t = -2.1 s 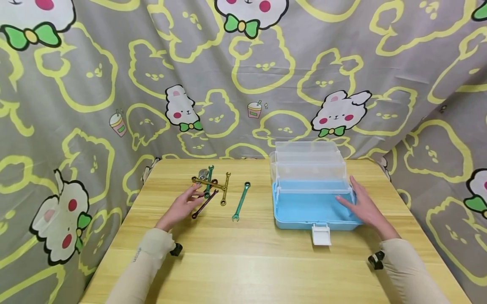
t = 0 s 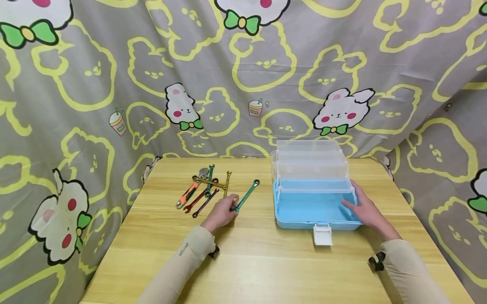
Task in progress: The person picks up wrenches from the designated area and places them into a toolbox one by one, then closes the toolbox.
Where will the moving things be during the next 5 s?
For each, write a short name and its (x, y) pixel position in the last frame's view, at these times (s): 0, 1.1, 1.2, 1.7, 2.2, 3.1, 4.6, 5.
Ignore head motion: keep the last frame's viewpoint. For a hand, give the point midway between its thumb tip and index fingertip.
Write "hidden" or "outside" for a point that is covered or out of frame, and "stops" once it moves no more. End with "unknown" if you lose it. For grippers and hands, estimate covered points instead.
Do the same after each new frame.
large green wrench: (247, 196) (245, 195) (245, 195) (245, 194) (245, 193) (246, 195) (251, 181) (259, 181)
left hand: (239, 206) (237, 206) (238, 205) (239, 202) (237, 202) (237, 201) (238, 190) (247, 188)

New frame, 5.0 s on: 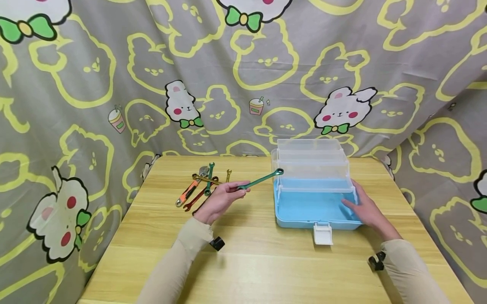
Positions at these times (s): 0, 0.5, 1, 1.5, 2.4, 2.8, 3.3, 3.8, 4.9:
large green wrench: (259, 180) (270, 177) (277, 176) (282, 175) (293, 170) (297, 170) (300, 170) stops
left hand: (248, 187) (259, 184) (269, 182) (273, 180) (282, 175) (285, 176) (286, 176) (288, 176) (273, 174)

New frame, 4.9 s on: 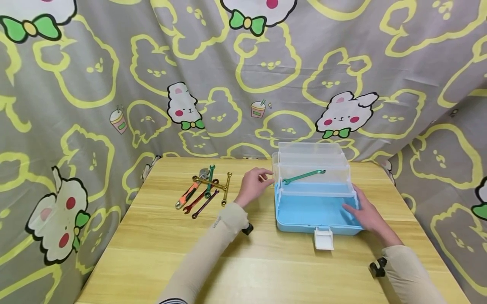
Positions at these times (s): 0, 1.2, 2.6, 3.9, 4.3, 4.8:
large gold wrench: (210, 183) (212, 183) (217, 178) (233, 176) (242, 177) (268, 180)
left hand: (274, 177) (203, 184) (210, 184) (224, 181) (233, 182) (259, 184)

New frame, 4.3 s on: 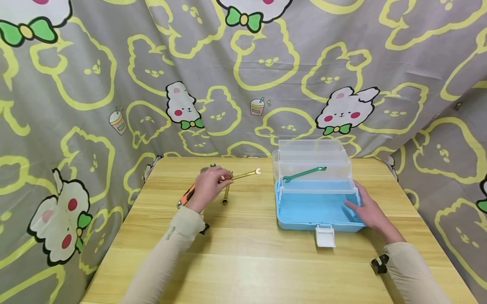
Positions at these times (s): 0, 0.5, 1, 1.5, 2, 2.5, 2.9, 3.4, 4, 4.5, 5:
large gold wrench: (241, 176) (267, 178) (289, 178) (303, 179) (305, 183) (304, 182) (303, 182) (305, 181) (310, 182) stops
left hand: (233, 181) (258, 182) (280, 181) (294, 183) (299, 185) (298, 183) (288, 182) (289, 182) (294, 183) (293, 183) (290, 183)

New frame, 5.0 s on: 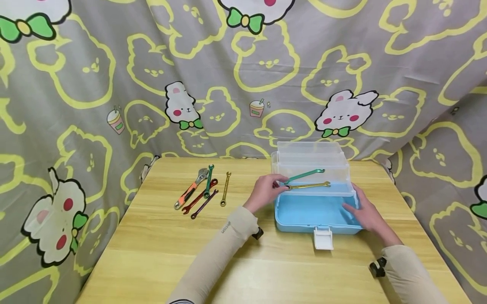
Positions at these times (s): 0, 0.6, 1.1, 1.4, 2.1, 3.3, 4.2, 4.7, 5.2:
small gold wrench: (226, 189) (226, 189) (226, 189) (226, 187) (233, 188) (233, 186) (236, 184) (240, 179) (246, 178)
left hand: (289, 185) (232, 189) (225, 201) (226, 202) (224, 200) (222, 195) (221, 191) (223, 188) (227, 187)

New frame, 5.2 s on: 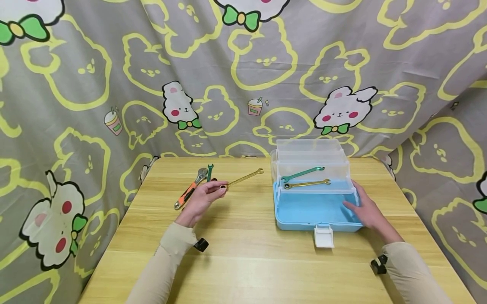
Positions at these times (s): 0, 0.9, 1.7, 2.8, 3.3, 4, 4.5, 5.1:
small gold wrench: (244, 177) (267, 177) (294, 178) (304, 177) (307, 176) stops
left hand: (226, 187) (248, 185) (278, 182) (290, 182) stops

